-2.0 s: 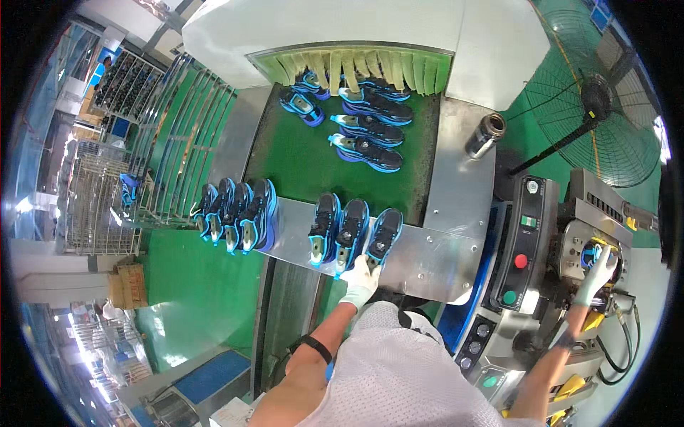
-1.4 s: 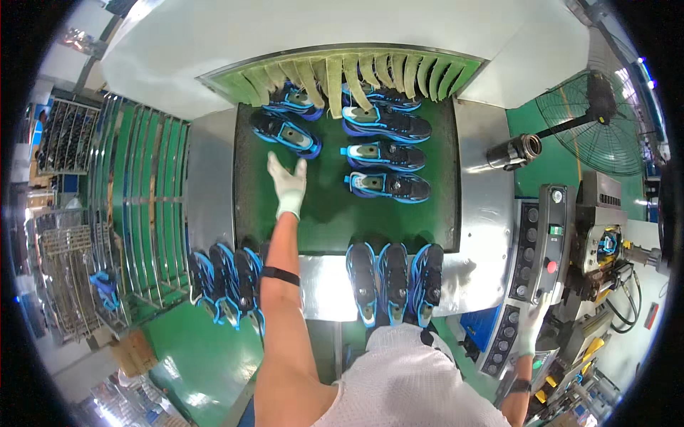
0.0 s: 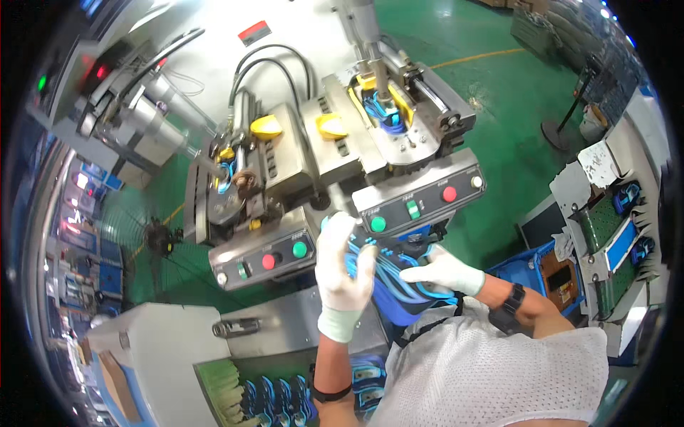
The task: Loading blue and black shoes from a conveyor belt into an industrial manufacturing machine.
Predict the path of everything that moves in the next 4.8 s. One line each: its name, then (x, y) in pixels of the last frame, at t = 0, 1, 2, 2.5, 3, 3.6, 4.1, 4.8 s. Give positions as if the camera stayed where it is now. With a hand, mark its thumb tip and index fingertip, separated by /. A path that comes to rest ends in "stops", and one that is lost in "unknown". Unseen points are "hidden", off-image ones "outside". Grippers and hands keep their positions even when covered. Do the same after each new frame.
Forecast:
blue and black shoe: (367, 368) (367, 368) (367, 368) (367, 368) (367, 368) (340, 360) (447, 278) (620, 202)
blue and black shoe: (383, 110) (385, 114) (347, 345) (345, 346) (331, 339) (336, 337) (483, 289) (624, 271)
blue and black shoe: (393, 278) (479, 158) (385, 126) (389, 125) (378, 105) stops
left hand: (363, 246)/(349, 223) (363, 130)/(359, 129) (359, 354)/(341, 367) (359, 355)/(343, 363) (367, 352)/(348, 356) (361, 361)/(344, 364) (446, 309)/(434, 291) (614, 210)/(610, 187)
right hand: (402, 274)/(393, 255) (498, 178)/(493, 165) (375, 124)/(390, 107) (369, 112)/(372, 98) (387, 237)/(365, 215) (351, 339)/(350, 321) (488, 299)/(493, 291) (631, 264)/(636, 273)

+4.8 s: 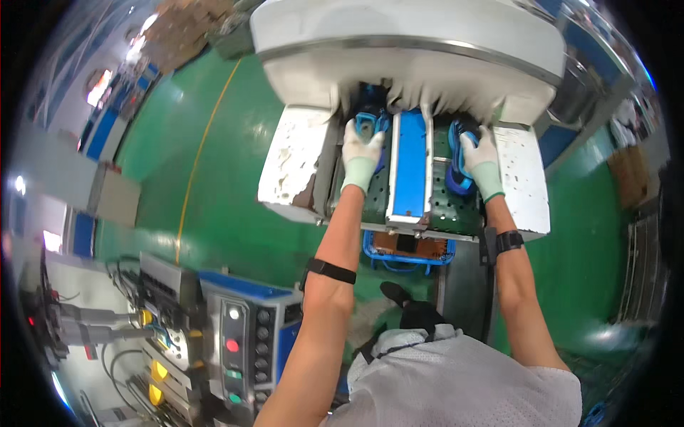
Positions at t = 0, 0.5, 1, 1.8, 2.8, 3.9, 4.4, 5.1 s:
blue and black shoe: (370, 126) (368, 148) hidden hidden hidden hidden hidden hidden
blue and black shoe: (174, 424) (174, 424) (174, 424) (174, 424) (184, 410) outside outside outside
blue and black shoe: (463, 156) (460, 178) hidden hidden hidden hidden hidden hidden
blue and black shoe: outside outside outside outside (210, 394) (194, 404) (197, 425) (176, 425)
left hand: (379, 135)/(352, 121) (324, 406)/(327, 404) outside outside (192, 407)/(187, 416) (364, 425)/outside outside outside
right hand: (464, 137)/(483, 129) (332, 307)/(319, 296) (319, 340)/(312, 329) outside (222, 402)/(222, 384) (185, 398)/(184, 398) outside/(188, 420) (271, 390)/(254, 393)

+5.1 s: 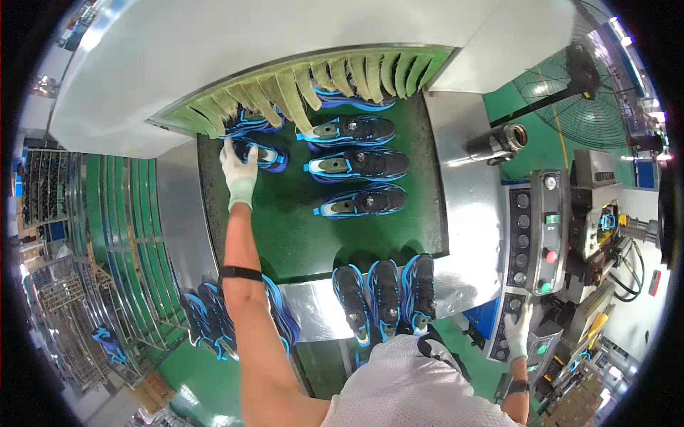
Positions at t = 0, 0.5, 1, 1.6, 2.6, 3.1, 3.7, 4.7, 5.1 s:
blue and black shoe: (582, 358) (582, 358) (582, 358) (582, 358) (560, 364) (475, 291) (474, 294) (471, 281) (492, 315)
blue and black shoe: (258, 155) (290, 216) (525, 323) (531, 421) (568, 380) (568, 339) (585, 357) stops
blue and black shoe: (278, 313) (278, 313) (278, 313) (278, 313) (278, 313) (278, 313) (278, 313) (275, 306) (311, 284)
left hand: (258, 148)/(231, 138) (265, 202)/(263, 199) (499, 328)/(504, 323) (569, 360)/(579, 342) (552, 358)/(556, 335) (458, 301)/(447, 277) (453, 321)/(448, 298) (282, 323)/(261, 318) (301, 294)/(292, 297)
right hand: (509, 318)/(527, 302) (483, 325)/(496, 311) (473, 331)/(488, 314) (512, 423)/(515, 412) (564, 380)/(564, 374) (569, 332)/(565, 335) (511, 329)/(536, 318) (454, 290)/(469, 282) (466, 305)/(470, 300)

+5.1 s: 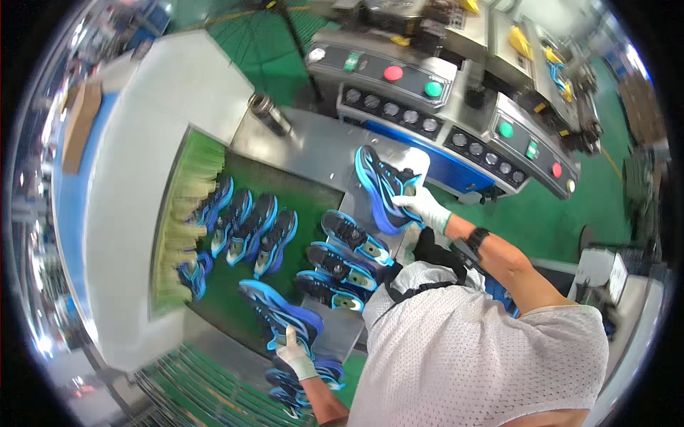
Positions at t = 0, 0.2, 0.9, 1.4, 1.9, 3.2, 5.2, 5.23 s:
blue and black shoe: (387, 190) (447, 197) (599, 367) (583, 370) hidden hidden hidden hidden
blue and black shoe: outside outside outside outside outside outside (359, 222) (359, 222)
blue and black shoe: (281, 314) (317, 232) (597, 308) (610, 320) (610, 316) hidden hidden hidden
blue and black shoe: (276, 242) (276, 242) (276, 242) (276, 242) (276, 242) (378, 165) (400, 25) (398, 24)
left hand: (290, 325)/(293, 332) (319, 263)/(300, 254) (579, 302)/(582, 291) (598, 323)/(608, 309) (416, 197)/(410, 194) (345, 131)/(342, 112) (382, 227)/(361, 233) (382, 223)/(361, 229)
right hand: (395, 203)/(405, 193) (437, 217)/(436, 218) (566, 364)/(565, 367) (574, 373)/(573, 383) (520, 242)/(527, 228) (424, 148)/(394, 157) (388, 24)/(391, 25) (391, 21)/(393, 23)

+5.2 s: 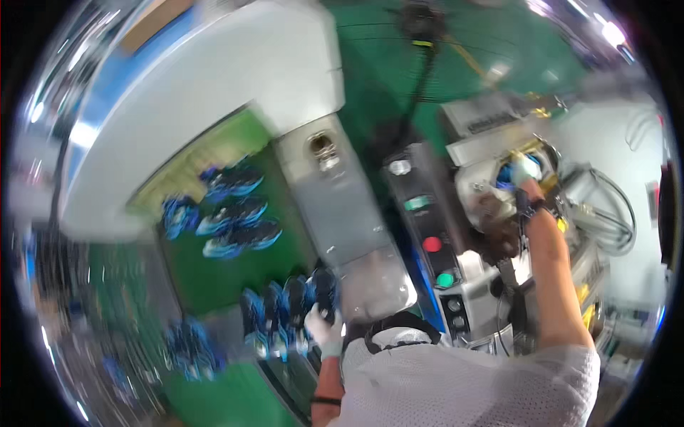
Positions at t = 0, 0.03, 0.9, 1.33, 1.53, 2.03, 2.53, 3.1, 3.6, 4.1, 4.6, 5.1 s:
blue and black shoe: (566, 350) (566, 350) (566, 350) (566, 350) (566, 350) (566, 350) (566, 350) (556, 328) (468, 364) (371, 287) (361, 295) (360, 289)
blue and black shoe: (518, 173) (517, 170) (546, 171) stops
blue and black shoe: (180, 215) (180, 215) (180, 215) (187, 217) (193, 246) (316, 308) (474, 417) outside (547, 335) (559, 335) (566, 338) (566, 338)
left hand: (336, 313)/(317, 306) (339, 311)/(320, 303) (196, 241)/(183, 239) (182, 216)/(179, 214) (181, 241)/(180, 239) (322, 326)/(324, 320) (536, 369)/(552, 349) (556, 320)/(559, 307) (435, 355)/(446, 340) (358, 305)/(343, 286) (330, 337)/(318, 314) (337, 305)/(326, 286)
right hand: (511, 158)/(513, 160) (515, 158)/(516, 160) (448, 284)/(469, 258) (394, 325)/(413, 306) (372, 328)/(391, 309) (311, 333)/(326, 316) outside/(472, 416) outside (556, 340)/(558, 337) (557, 328)/(556, 330) (427, 338)/(454, 320) (358, 308)/(376, 300)

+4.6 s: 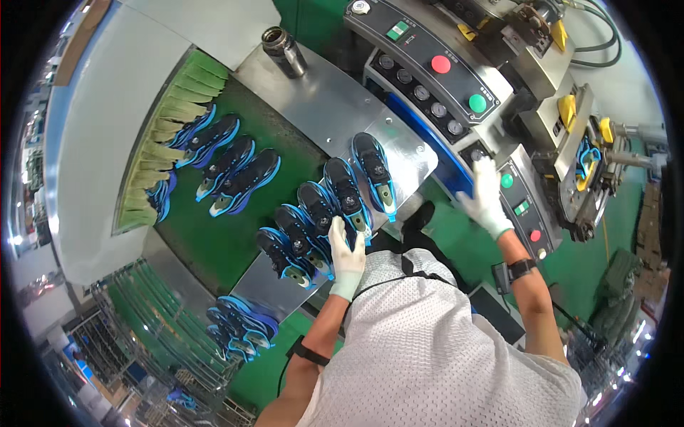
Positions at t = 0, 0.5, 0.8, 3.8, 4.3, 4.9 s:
blue and black shoe: (347, 197) (337, 181) (395, 192) hidden hidden hidden
blue and black shoe: (374, 174) (371, 170) (432, 218) hidden hidden hidden
blue and black shoe: (246, 181) (246, 181) (246, 181) (269, 186) (346, 161) (526, 124)
left hand: (364, 234)/(340, 216) (356, 201)/(336, 189) (388, 214)/(378, 216) (262, 198)/(246, 185) (285, 170)/(297, 121) (480, 54)/(467, 25)
right hand: (462, 195)/(478, 162) (378, 192)/(392, 178) (431, 234)/(430, 229) (610, 237)/(621, 190) (391, 179)/(361, 187) (541, 173)/(527, 146)

